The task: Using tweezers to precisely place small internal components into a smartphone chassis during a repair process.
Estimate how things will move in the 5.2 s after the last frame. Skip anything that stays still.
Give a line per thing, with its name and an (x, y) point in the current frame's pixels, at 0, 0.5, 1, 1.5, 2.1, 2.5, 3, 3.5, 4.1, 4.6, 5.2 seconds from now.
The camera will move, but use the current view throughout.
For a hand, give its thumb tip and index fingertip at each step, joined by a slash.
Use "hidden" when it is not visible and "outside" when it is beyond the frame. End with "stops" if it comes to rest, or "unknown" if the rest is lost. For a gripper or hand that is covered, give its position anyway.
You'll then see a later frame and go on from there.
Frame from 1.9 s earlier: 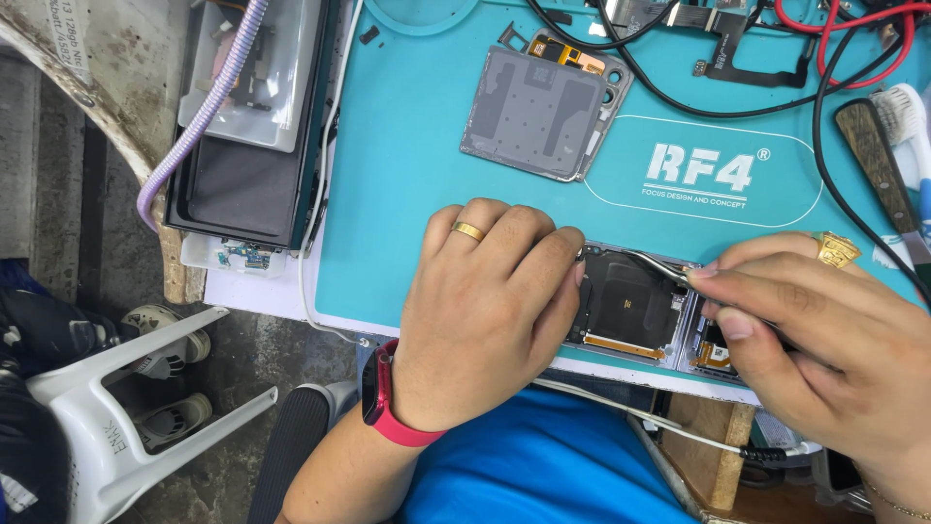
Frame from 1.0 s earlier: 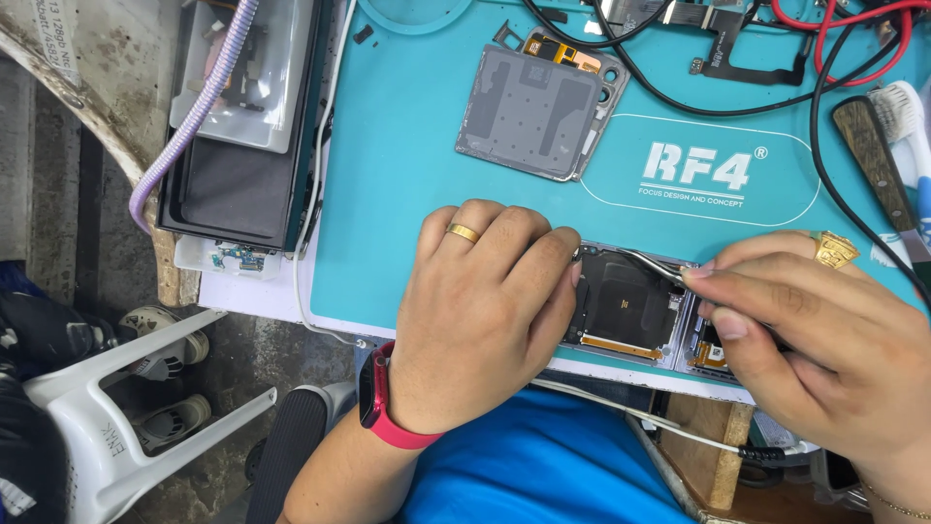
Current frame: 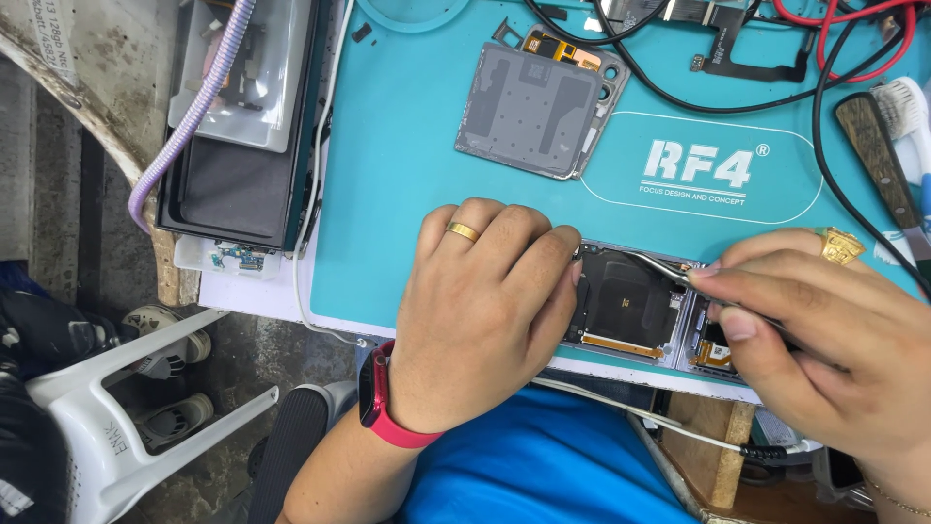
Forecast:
curved metal tweezers: (687, 278) (678, 276) (684, 276) (676, 277) (675, 276) (681, 276) (726, 281) (746, 278) (752, 279) (687, 280) (677, 276)
left hand: (570, 259)/(569, 247) (571, 260)/(571, 247) (570, 259)/(570, 247) (570, 259)/(570, 247) (572, 256)/(570, 247) (573, 260)/(571, 248) (560, 253)/(590, 249) (630, 249)/(611, 266) (606, 236)/(595, 248) outside (534, 268)/(555, 234)
right hand: (723, 313)/(699, 279) (718, 312)/(693, 273) (724, 312)/(699, 273) (719, 312)/(690, 274) (717, 312)/(692, 275) (721, 310)/(696, 275) (752, 299)/(735, 257) (757, 286)/(742, 251) (755, 290)/(745, 251) (726, 307)/(701, 276) (718, 309)/(690, 272)

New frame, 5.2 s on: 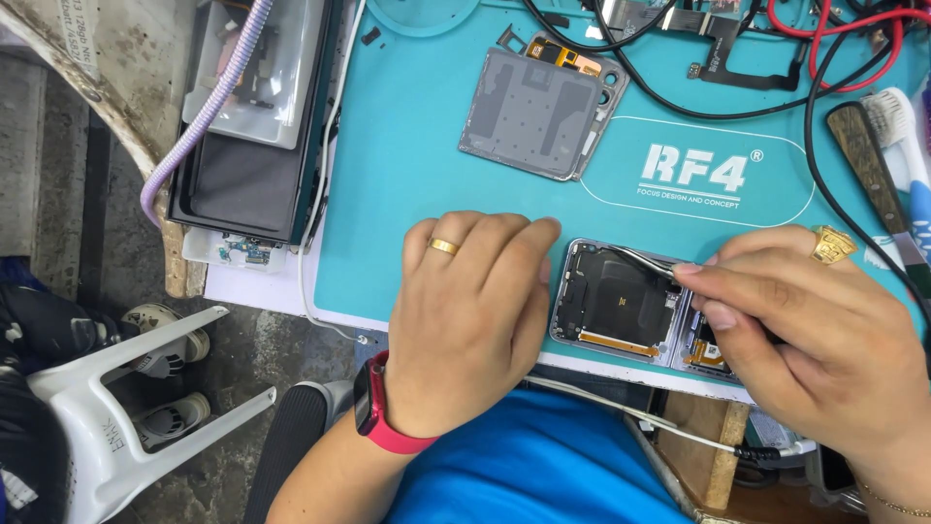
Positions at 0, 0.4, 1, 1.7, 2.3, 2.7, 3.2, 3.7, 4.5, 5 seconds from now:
curved metal tweezers: (672, 274) (672, 273) (679, 276) (674, 276) (737, 267) (714, 258) (679, 266) (677, 273) (667, 273) (766, 268)
left hand: (532, 263)/(553, 230) (539, 271)/(563, 234) (542, 270)/(565, 236) (542, 272)/(564, 239) (603, 310)/(603, 246) (559, 279)/(557, 221) (558, 284)/(564, 247) (586, 309)/(583, 258) stops
right hand: (712, 306)/(684, 270) (709, 300)/(686, 266) (716, 305)/(695, 269) (713, 307)/(692, 266) (750, 285)/(734, 241) (741, 289)/(728, 253) (716, 297)/(698, 270) (723, 297)/(694, 271) (710, 299)/(675, 274) (809, 311)/(770, 295)

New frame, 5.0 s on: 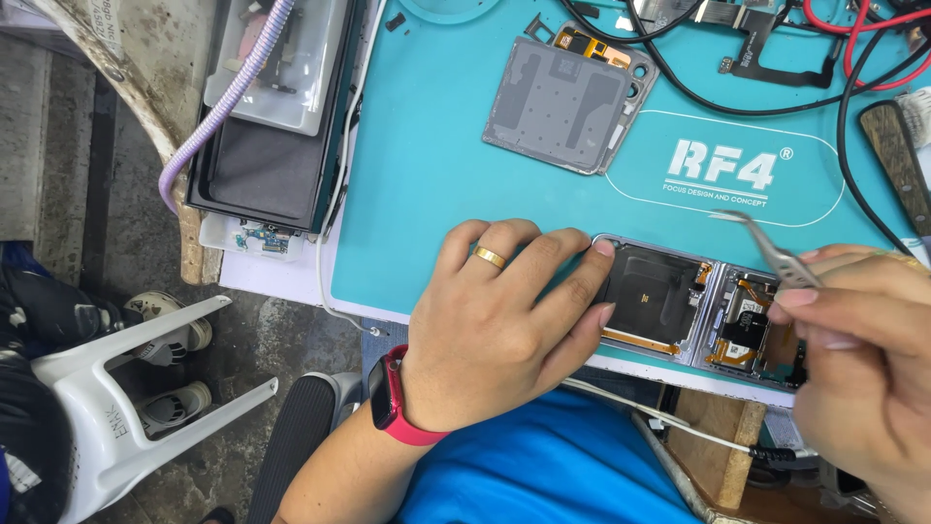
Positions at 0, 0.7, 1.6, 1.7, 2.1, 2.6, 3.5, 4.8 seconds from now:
curved metal tweezers: (790, 269) (798, 270) (671, 273) (667, 269) (680, 276) (671, 269) stops
right hand: (834, 314)/(793, 296) (802, 267)/(780, 232) (720, 322)/(682, 276) (721, 317)/(681, 269) (732, 319)/(695, 273) (723, 315)/(684, 271) stops

